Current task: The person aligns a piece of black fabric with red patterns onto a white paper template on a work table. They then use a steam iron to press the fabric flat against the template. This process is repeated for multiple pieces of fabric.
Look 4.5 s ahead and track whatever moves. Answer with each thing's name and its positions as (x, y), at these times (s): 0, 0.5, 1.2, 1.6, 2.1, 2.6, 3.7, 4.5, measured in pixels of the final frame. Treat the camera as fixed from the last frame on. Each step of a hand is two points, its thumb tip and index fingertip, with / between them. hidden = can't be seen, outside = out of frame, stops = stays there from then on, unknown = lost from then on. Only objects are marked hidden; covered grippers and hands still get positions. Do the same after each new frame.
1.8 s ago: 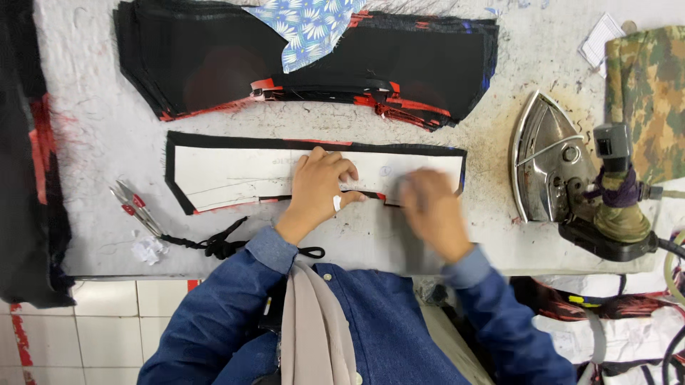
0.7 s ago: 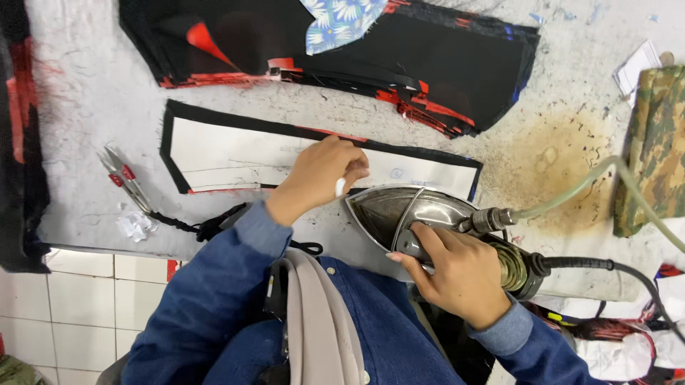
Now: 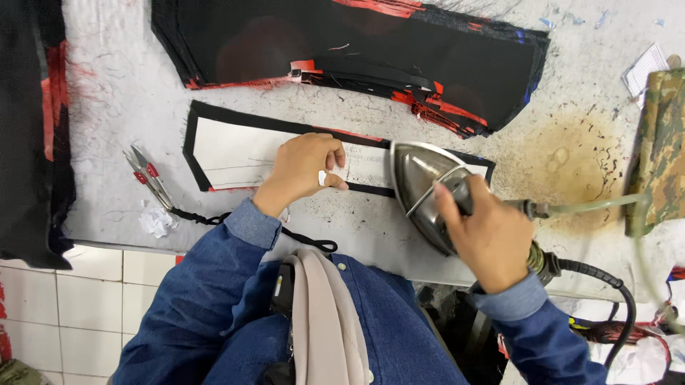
steam iron: (455, 203) (409, 217) (399, 199) (374, 217) (306, 200) (305, 212) (488, 222) (608, 339)
white paper template: (340, 160) (340, 160) (340, 160) (340, 160) (340, 160) (340, 160) (340, 160) (353, 146)
left hand: (344, 187)/(339, 171) (337, 175)/(334, 167) (307, 187)/(298, 165) (305, 183)/(295, 165) (282, 188)/(266, 170) (274, 177)/(261, 166) (224, 177)/(205, 167) (195, 180)/(175, 152)
right hand: (437, 194)/(466, 193) (374, 248)/(396, 223) (397, 201)/(433, 191) (366, 256)/(392, 223) (318, 215)/(358, 204) (322, 246)/(351, 224) (486, 202)/(511, 200) (411, 157)/(420, 166)

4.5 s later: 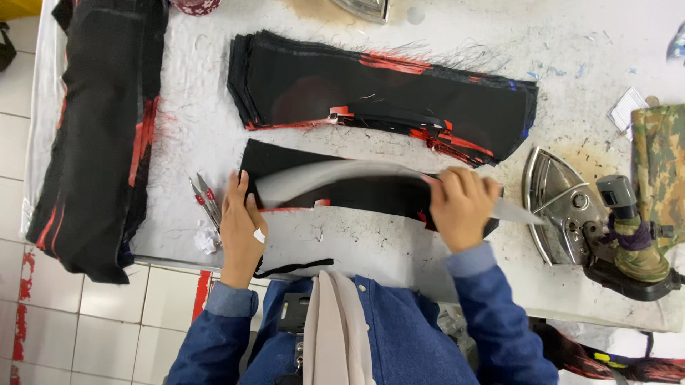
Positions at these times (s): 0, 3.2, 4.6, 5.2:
white paper template: (380, 171) (437, 261) stops
black and red fabric piece: (385, 94) (253, 150) (357, 199) (326, 243)
left hand: (251, 198)/(239, 175) (261, 196)/(266, 193) (367, 221)/(362, 229) (303, 215)/(311, 208)
right hand: (430, 176)/(437, 183) (381, 193)/(353, 206) (431, 233)/(430, 202) (395, 270)/(397, 262)

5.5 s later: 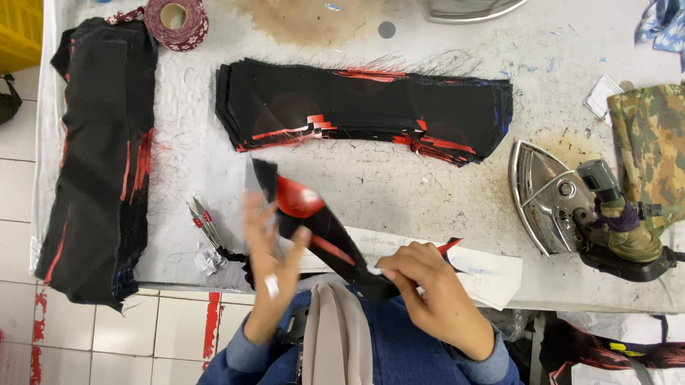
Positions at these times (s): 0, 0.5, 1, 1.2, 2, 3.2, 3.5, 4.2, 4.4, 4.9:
black and red fabric piece: (334, 246) (335, 243) (342, 252) (341, 251) (342, 248) (352, 239) (350, 249) (369, 242) (362, 248) (343, 274)
small white sticker: (374, 269) (378, 267) (379, 267) (379, 267) (380, 268) (401, 262) (415, 243) (340, 276) (310, 296) (287, 325)
left hand: (310, 237)/(263, 204) (375, 278)/(373, 271) (368, 276)/(370, 279) (366, 278)/(371, 281) (372, 276)/(378, 279) (382, 280)/(385, 276) (378, 277)/(382, 273) (375, 236)/(377, 232) (358, 250)/(363, 251) (370, 307)/(385, 304)
right hand: (389, 271)/(379, 270) (386, 263)/(386, 258) (376, 278)/(375, 268) (379, 278)/(377, 277) (384, 277)/(381, 277) (405, 258)/(405, 259) (429, 239)/(427, 240) (350, 293)/(344, 285) (343, 338)/(326, 300) (378, 332)/(373, 287)

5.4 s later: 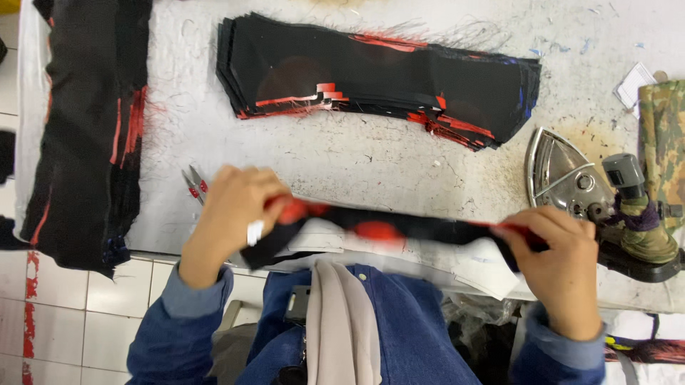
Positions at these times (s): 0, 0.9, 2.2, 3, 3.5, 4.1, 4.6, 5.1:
white paper template: (401, 253) (401, 253) (383, 178) (382, 179) (378, 177) (381, 177) stops
black and red fabric piece: (380, 227) (382, 176) (383, 149) stops
small white sticker: (255, 231) (265, 188) (256, 198) (258, 198) (258, 195) (293, 235) (283, 235) (216, 246)
left hand: (283, 205)/(289, 200) (267, 148)/(253, 163) (278, 153)/(262, 168) (278, 156)/(264, 167) (278, 156)/(263, 164) (295, 193)/(293, 168) (281, 196)/(291, 170) (215, 214)/(211, 216)
right hand: (499, 232)/(504, 235) (444, 198)/(464, 177) (488, 200)/(498, 215) (484, 199)/(497, 214) (472, 225)/(479, 214) (467, 229)/(477, 214) (465, 232)/(479, 214) (479, 242)/(506, 227)

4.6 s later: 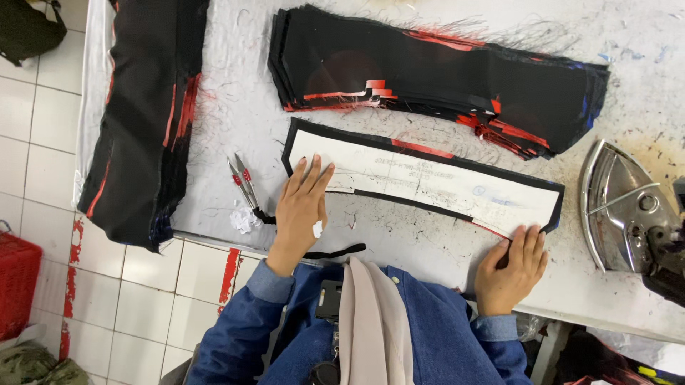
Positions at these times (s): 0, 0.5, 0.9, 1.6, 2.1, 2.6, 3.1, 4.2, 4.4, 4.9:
red thread snips with black cord: (243, 180) (250, 175) (433, 219) (477, 239) (476, 232) (474, 236) (358, 215) (356, 199) stops
small white sticker: (318, 229) (252, 233) (356, 282) (433, 225) (431, 224) (426, 226) (324, 200) stops
left hand: (319, 190)/(331, 165) (253, 202)/(249, 204) (407, 257)/(412, 255) (476, 209)/(488, 206) (473, 205)/(486, 209) (457, 205)/(479, 210) (357, 168)/(364, 154) stops
right hand: (505, 243)/(522, 226) (522, 256)/(555, 244) (420, 219)/(406, 200) (488, 225)/(466, 237) (487, 216)/(463, 232) (484, 223)/(460, 233) (371, 198)/(353, 218) (358, 191)/(345, 212) stops

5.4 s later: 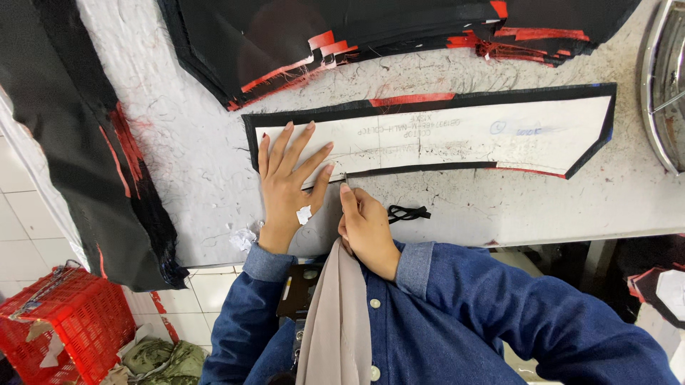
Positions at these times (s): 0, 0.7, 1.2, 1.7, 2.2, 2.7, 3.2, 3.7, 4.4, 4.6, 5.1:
steam iron: (666, 91) (666, 91) (666, 91) (666, 91) (666, 91) (666, 91) (666, 91) (666, 91) (666, 91) outside (595, 178)
red thread snips with black cord: (346, 196) (346, 198) (346, 198) (346, 197) (346, 197) (327, 227) (332, 239) (333, 241) hidden hidden hidden
small white sticker: (304, 215) (304, 216) (304, 216) (305, 216) (304, 217) (302, 216) (288, 212) (438, 209) (455, 163) (457, 155) (456, 150)
left hand: (330, 162)/(333, 147) (331, 163)/(334, 148) (330, 163)/(333, 147) (331, 163)/(334, 148) (330, 164)/(333, 148) (326, 164)/(333, 149) (326, 163)/(337, 151) (475, 181)/(480, 160) (487, 169)/(474, 158) (486, 165)/(474, 160) (482, 161)/(476, 153)
right hand: (346, 187)/(339, 214) (346, 190)/(341, 218) (346, 189)/(342, 214) (346, 189)/(343, 213) (346, 189)/(342, 212) (326, 219)/(337, 232) (339, 264)/(343, 259) (499, 185)/(498, 171) outside outside (629, 247)/(633, 205)

